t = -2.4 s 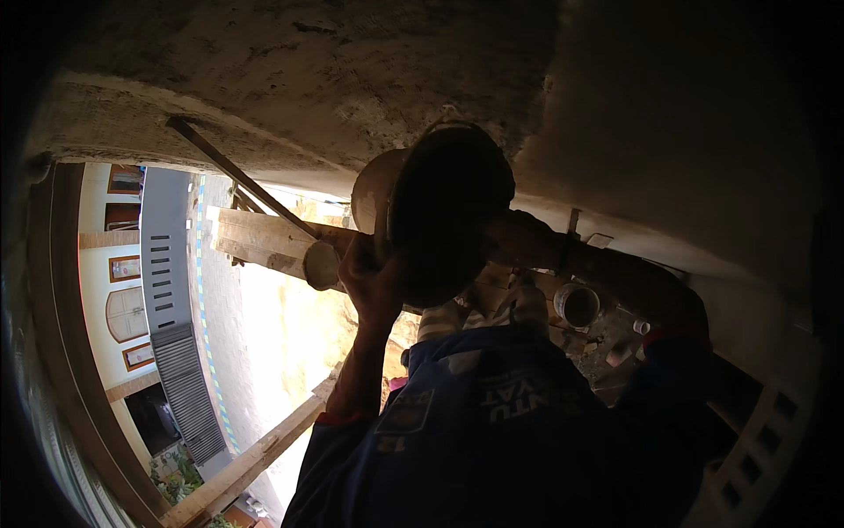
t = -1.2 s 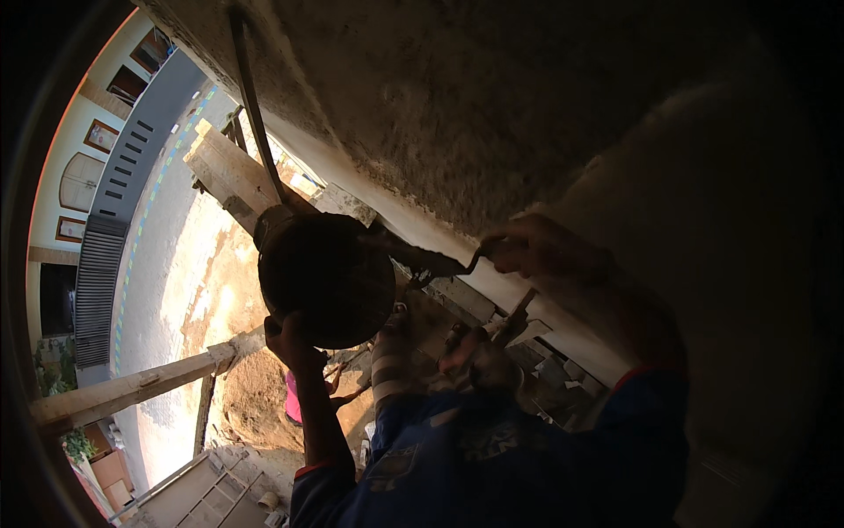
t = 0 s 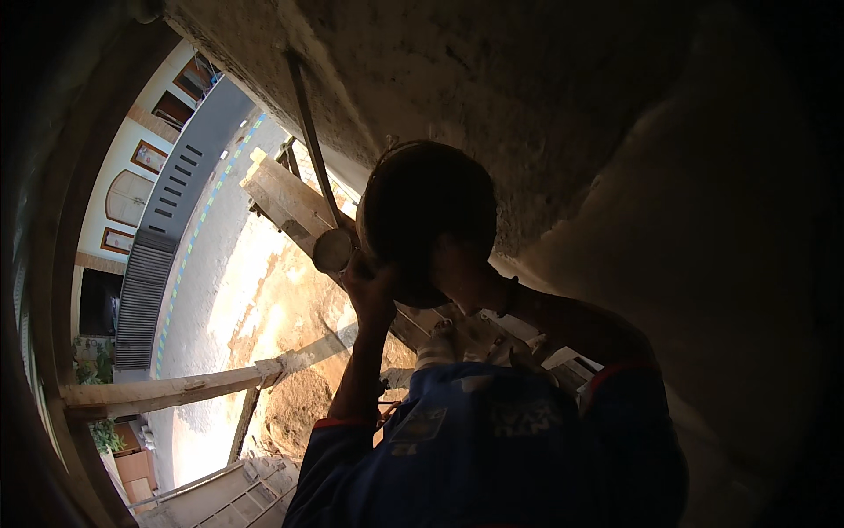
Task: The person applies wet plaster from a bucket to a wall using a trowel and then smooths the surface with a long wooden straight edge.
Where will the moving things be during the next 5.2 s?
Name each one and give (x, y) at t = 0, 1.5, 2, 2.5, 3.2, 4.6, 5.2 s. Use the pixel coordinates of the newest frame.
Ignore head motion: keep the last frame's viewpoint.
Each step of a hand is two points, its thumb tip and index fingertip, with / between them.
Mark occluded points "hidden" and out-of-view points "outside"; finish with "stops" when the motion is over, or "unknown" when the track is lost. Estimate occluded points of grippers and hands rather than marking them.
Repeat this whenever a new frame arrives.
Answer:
black plaster bucket: (426, 222) (466, 231) (467, 240) (485, 234) (490, 231) (459, 243) (446, 218)
left hand: (392, 260)/(382, 249) (414, 243)/(404, 242) (425, 258)/(414, 260) (454, 257)/(439, 261) (449, 250)/(435, 256) (423, 278)/(414, 276) (406, 242)/(396, 242)
right hand: (441, 274)/(439, 261) (510, 262)/(497, 241) (533, 242)/(540, 235) (513, 283)/(510, 265) (549, 281)/(549, 259) (507, 288)/(497, 282) (509, 264)/(488, 252)

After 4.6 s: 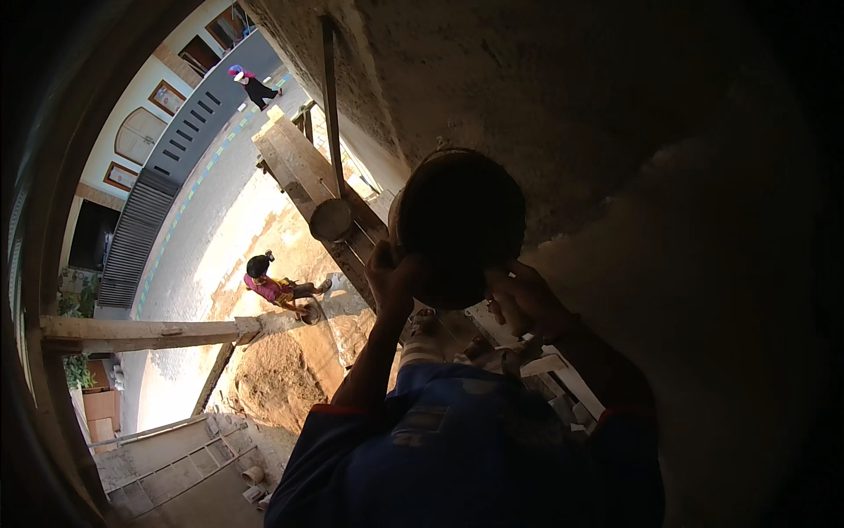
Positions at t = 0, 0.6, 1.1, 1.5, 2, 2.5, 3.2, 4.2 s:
black plaster bucket: (458, 228) (450, 201) (456, 210) (455, 210) (451, 210) (441, 209) (449, 207) (380, 233)
left hand: (416, 255)/(407, 252) (405, 217)/(396, 215) (411, 225)/(402, 220) (403, 228)/(396, 207) (410, 225)/(399, 227) (411, 232)/(397, 233) (410, 221)/(399, 223) (337, 255)/(332, 251)
right hand: (496, 281)/(487, 274) (502, 259)/(484, 244) (515, 259)/(496, 238) (512, 253)/(501, 238) (509, 234)/(504, 212) (501, 228)/(493, 220) (478, 282)/(472, 249) (578, 241)/(569, 207)

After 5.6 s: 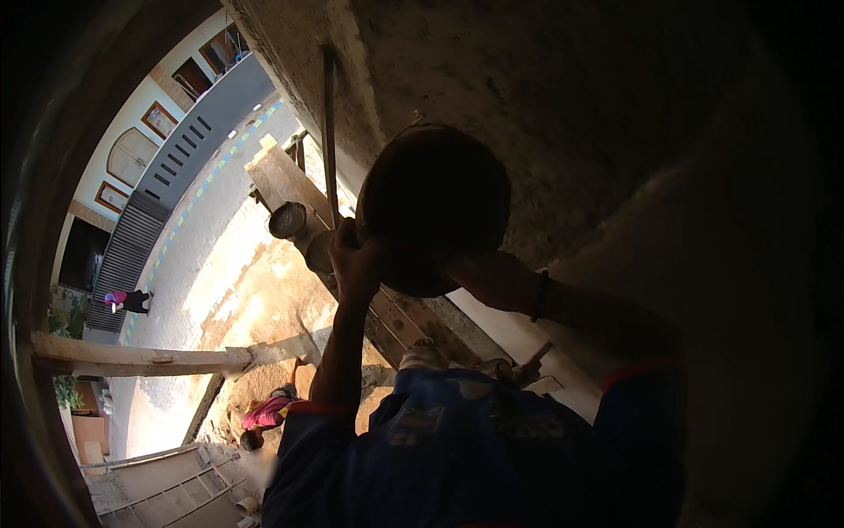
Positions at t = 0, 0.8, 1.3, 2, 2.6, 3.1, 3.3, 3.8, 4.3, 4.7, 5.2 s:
black plaster bucket: (434, 209) (458, 205) (450, 191) (469, 191) (463, 196) (457, 204) (449, 193) (376, 229) (384, 265) (357, 323) (338, 338)
metal trowel with wooden handle: hidden hidden hidden hidden hidden hidden hidden (461, 252) (725, 93) (526, 301) (484, 334)
left hand: (386, 235)/(376, 232) (411, 231)/(390, 237) (410, 219)/(388, 229) (413, 219)/(395, 226) (403, 226)/(386, 231) (403, 225)/(384, 229) (401, 214)/(386, 218) (343, 250)/(338, 250) (338, 291)/(334, 296) (332, 334)/(330, 336) (317, 351)/(314, 356)
right hand: (464, 278)/(454, 262) (505, 234)/(503, 218) (544, 229)/(542, 195) (521, 213)/(519, 194) (529, 214)/(528, 194) (484, 248)/(478, 235) (473, 259)/(464, 259) (554, 284)/(544, 232) (699, 126)/(679, 93) (559, 318)/(558, 303) (506, 349)/(509, 335)

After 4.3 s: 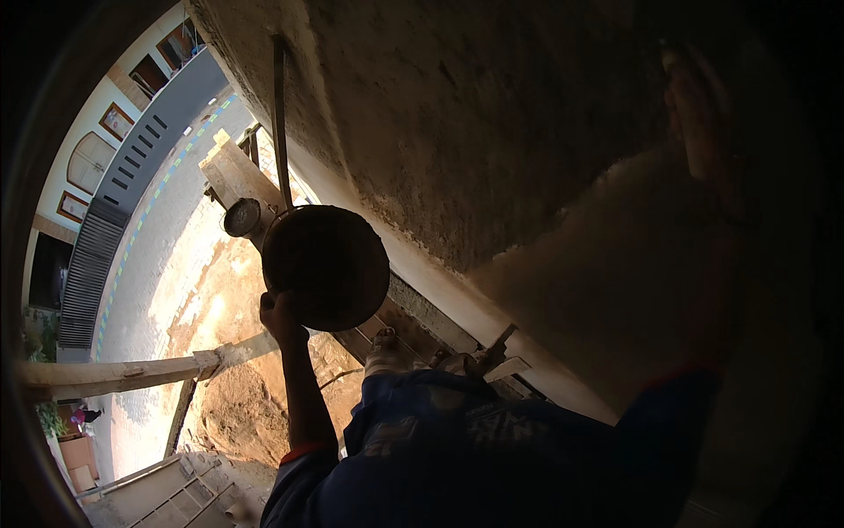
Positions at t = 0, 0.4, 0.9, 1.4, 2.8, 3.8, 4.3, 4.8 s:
black plaster bucket: (326, 267) (308, 327) (292, 342) (289, 343) (327, 286) stops
metal trowel with wooden handle: (688, 73) (478, 289) (440, 326) (465, 338) (285, 247) stops
long wooden straight edge: (280, 125) (280, 125) (280, 125) (280, 125) (280, 125) (262, 120) (265, 108) (255, 127)
left hand: (284, 297)/(280, 303) (285, 339)/(284, 342) (274, 358)/(272, 363) (277, 368)/(275, 372) (325, 305)/(322, 307) (276, 107)/(250, 101) (277, 100)/(258, 95) (255, 125)/(240, 115)
right hand: (658, 107)/(635, 72) (511, 305)/(510, 289) (461, 339)/(463, 325) (487, 350)/(491, 349) (307, 252)/(313, 256) (459, 330)/(463, 330) (470, 360)/(473, 360) (455, 342)/(458, 341)

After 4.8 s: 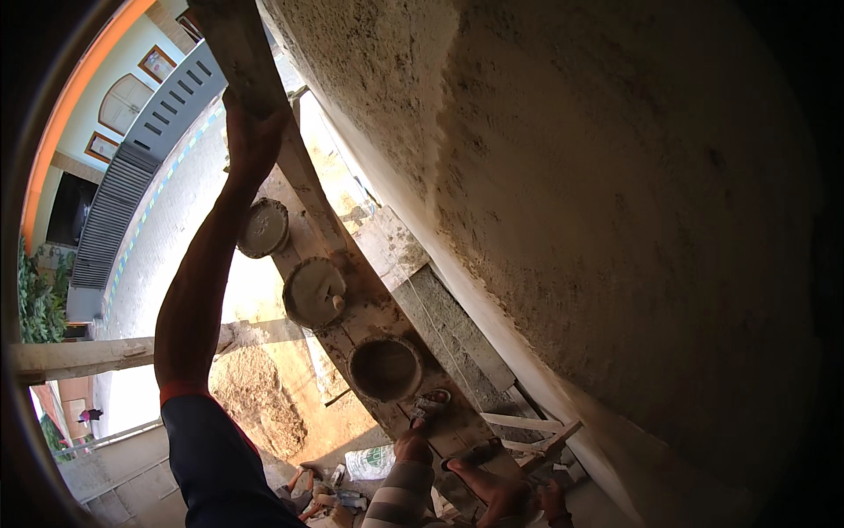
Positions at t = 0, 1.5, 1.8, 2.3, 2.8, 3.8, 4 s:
long wooden straight edge: (270, 119) (497, 373) (497, 351) (499, 345) (500, 341) (534, 357) (520, 334)
left hand: (280, 107)/(247, 78) (415, 291)/(430, 290) (430, 281)/(443, 279) (434, 288)/(450, 280) (461, 298)/(467, 296) (503, 320)/(499, 320) (486, 296)/(483, 297)
right hand: (539, 487)/(542, 481) (550, 432)/(552, 425) (547, 413)/(548, 405) (557, 420)/(564, 407) (555, 401)/(554, 394) (579, 412)/(577, 405) (569, 394)/(567, 386)

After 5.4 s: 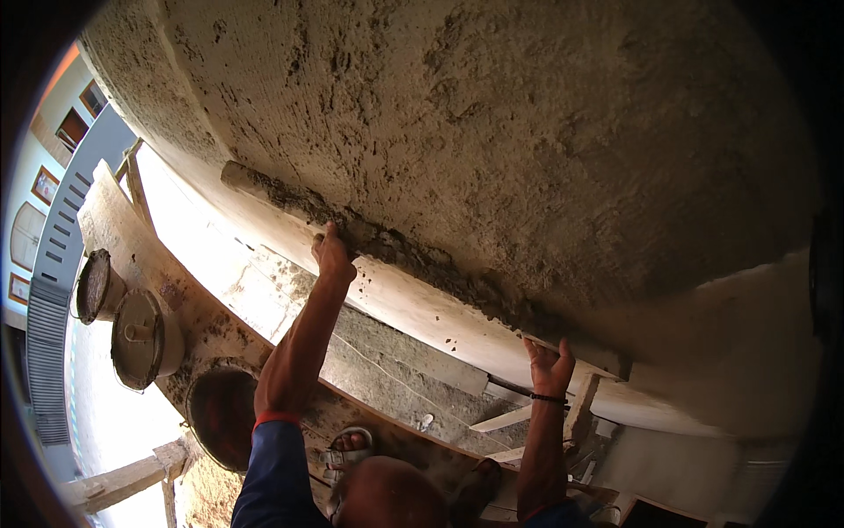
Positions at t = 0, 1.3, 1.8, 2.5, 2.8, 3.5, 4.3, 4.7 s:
long wooden straight edge: (429, 271) (518, 328) (509, 496) hidden hidden hidden hidden hidden
left hand: (331, 221)/(328, 232) (372, 288)/(394, 280) (359, 478)/(372, 456) (252, 495)/(270, 465) (203, 502)/(197, 447) unknown
right hand: (567, 338)/(556, 326) (703, 405)/(692, 386) unknown

